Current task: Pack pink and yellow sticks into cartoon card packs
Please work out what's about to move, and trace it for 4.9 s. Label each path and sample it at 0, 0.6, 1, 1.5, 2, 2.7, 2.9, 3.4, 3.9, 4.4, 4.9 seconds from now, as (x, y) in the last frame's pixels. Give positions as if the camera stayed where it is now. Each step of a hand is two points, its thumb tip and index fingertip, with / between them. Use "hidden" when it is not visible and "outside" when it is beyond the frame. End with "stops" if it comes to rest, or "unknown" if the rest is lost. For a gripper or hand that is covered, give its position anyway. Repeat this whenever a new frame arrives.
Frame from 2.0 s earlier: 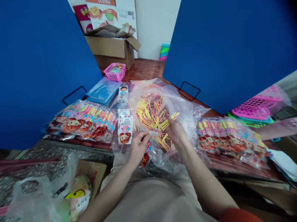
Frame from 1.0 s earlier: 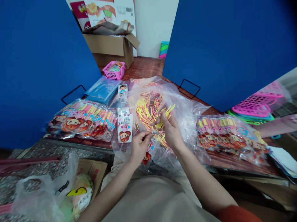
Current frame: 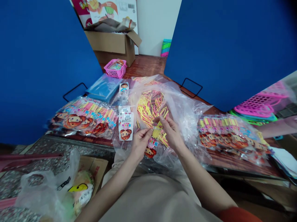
cartoon card pack: (152, 144) (149, 139) (146, 139) (149, 142) (149, 144) (144, 143) (144, 142) (146, 142) (149, 140) (149, 144) (152, 128)
bunch of pink and yellow sticks: (158, 128) (151, 131) (148, 130) (153, 134) (153, 135) hidden hidden hidden hidden hidden hidden
left hand: (154, 130)/(154, 130) (149, 128)/(149, 127) (146, 127)/(146, 126) (152, 130)/(151, 130) (152, 131)/(152, 131) (145, 130)/(145, 130) (145, 129)/(146, 130) (148, 130)/(148, 131) (149, 128)/(150, 130) (152, 130)/(152, 131) (143, 127)/(143, 119)
right hand: (162, 117)/(157, 120) (164, 119)/(162, 119) (159, 129)/(159, 126) (170, 109)/(173, 107) (156, 124)/(156, 125) (167, 117)/(164, 116) (167, 118)/(165, 118) (171, 117)/(168, 118) (170, 122)/(165, 122) (153, 128)/(156, 129) (158, 120)/(162, 122)

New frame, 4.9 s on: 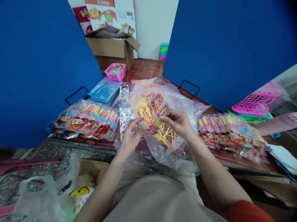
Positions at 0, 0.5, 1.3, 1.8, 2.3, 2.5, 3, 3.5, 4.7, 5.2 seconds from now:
cartoon card pack: (154, 128) (151, 134) (135, 128) (81, 118) stops
cartoon card pack: (126, 125) (126, 125) (126, 125) (126, 125) (126, 125) (126, 128) (127, 128) (125, 130) (130, 125) (140, 139)
left hand: (145, 127)/(144, 119) (155, 133)/(153, 133) (137, 127)/(134, 128) (81, 113)/(71, 107) (123, 124)/(119, 127) (128, 124)/(122, 125) (127, 124)/(123, 125) (119, 121)/(119, 120) (129, 114)/(125, 117) (146, 124)/(143, 129)
right hand: (159, 119)/(162, 121) (152, 128)/(156, 111) (154, 125)/(155, 117) (152, 127)/(153, 126) (161, 118)/(160, 118) (161, 120)/(161, 122) (154, 124)/(157, 123) (159, 128)/(159, 125) (162, 116)/(161, 119) (166, 112)/(168, 113)

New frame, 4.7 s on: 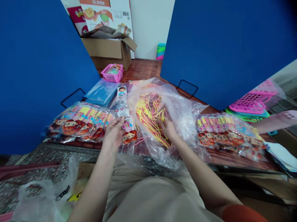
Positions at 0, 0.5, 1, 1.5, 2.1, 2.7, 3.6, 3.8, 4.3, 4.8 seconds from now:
cartoon card pack: (127, 129) (138, 144) (138, 145) (143, 147) (144, 147) (148, 144) (153, 141) (152, 142) (164, 146) (153, 136)
bunch of pink and yellow sticks: (162, 117) (168, 119) (164, 114) (164, 112) (159, 116) (160, 120) (156, 132) (155, 134) hidden hidden
left hand: (126, 117)/(123, 120) (145, 127)/(141, 131) (145, 129)/(142, 133) (152, 131)/(150, 135) (152, 132)/(152, 134) (156, 130)/(155, 132) (156, 128)/(156, 130) (155, 127)/(156, 129) (134, 119)/(144, 120) (159, 134)/(155, 133)
right hand: (160, 118)/(160, 120) (164, 114)/(166, 114) (160, 115)/(158, 119) (162, 111)/(152, 115) (154, 116)/(148, 117) (159, 118)/(152, 118) (161, 121)/(155, 121) (158, 125)/(154, 126) (166, 118)/(166, 122) (158, 120)/(159, 121)

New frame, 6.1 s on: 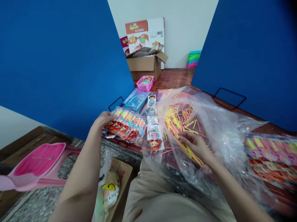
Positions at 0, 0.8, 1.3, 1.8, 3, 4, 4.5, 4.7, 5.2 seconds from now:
cartoon card pack: (155, 137) (156, 136) (156, 135) (172, 156) (164, 155) (169, 155) (173, 155) stops
bunch of pink and yellow sticks: hidden hidden hidden hidden hidden (188, 126) (196, 125) (200, 127) (197, 124)
left hand: (118, 117)/(112, 117) (156, 132)/(150, 133) (152, 129)/(154, 131) (173, 143)/(172, 147) (166, 142)/(165, 143) (171, 140)/(170, 142) (176, 141)/(174, 142) stops
right hand: (180, 138)/(178, 137) (169, 137)/(167, 138) (177, 137)/(176, 134) (177, 140)/(179, 144) (173, 119)/(176, 117) (183, 126)/(186, 130) (193, 124)/(190, 130) (198, 121)/(194, 127) (195, 126)/(193, 129)

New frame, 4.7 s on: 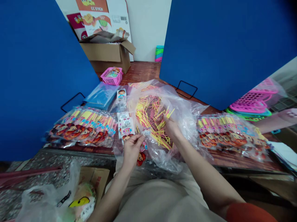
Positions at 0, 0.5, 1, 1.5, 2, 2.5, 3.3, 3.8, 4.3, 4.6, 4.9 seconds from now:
cartoon card pack: (142, 150) (142, 152) (145, 152) (148, 152) (149, 151) (151, 148) (151, 147) (152, 147) (150, 149) (151, 144) (155, 135)
bunch of pink and yellow sticks: (166, 118) (163, 116) (166, 119) (164, 116) (163, 117) (159, 125) (153, 137) (155, 137) (153, 139) hidden hidden
left hand: (145, 136)/(144, 137) (146, 137)/(145, 137) (149, 137)/(148, 138) (154, 138)/(153, 140) (156, 137)/(153, 138) (153, 134)/(152, 132) (151, 134)/(151, 133) (153, 135)/(152, 134) (150, 134)/(151, 137) (143, 133)/(149, 133) (143, 131)/(142, 124)
right hand: (163, 113)/(161, 119) (161, 118)/(161, 121) (165, 112)/(159, 118) (163, 111)/(159, 116) (163, 113)/(157, 120) (155, 121)/(151, 124) (161, 117)/(157, 117) (166, 118)/(162, 112) (154, 131)/(156, 129) (158, 130)/(161, 132) (156, 131)/(161, 132)

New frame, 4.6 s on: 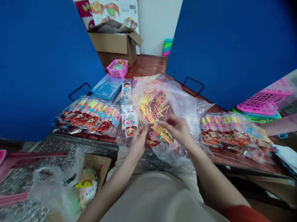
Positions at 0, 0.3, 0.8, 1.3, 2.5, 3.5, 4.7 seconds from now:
cartoon card pack: (154, 134) (158, 126) (155, 134) (151, 132) (150, 136) (149, 136) (150, 139)
left hand: (147, 124)/(152, 125) (147, 122)/(146, 115) (155, 131)/(154, 130) (156, 134)/(153, 131) (152, 133)/(148, 133) (152, 134)/(148, 134) (155, 135)/(150, 137)
right hand: (161, 122)/(164, 124) (160, 122)/(165, 123) (155, 129)/(160, 109) (152, 130)/(156, 114) (152, 130)/(156, 118) (154, 127)/(158, 115) (152, 126)/(156, 115)

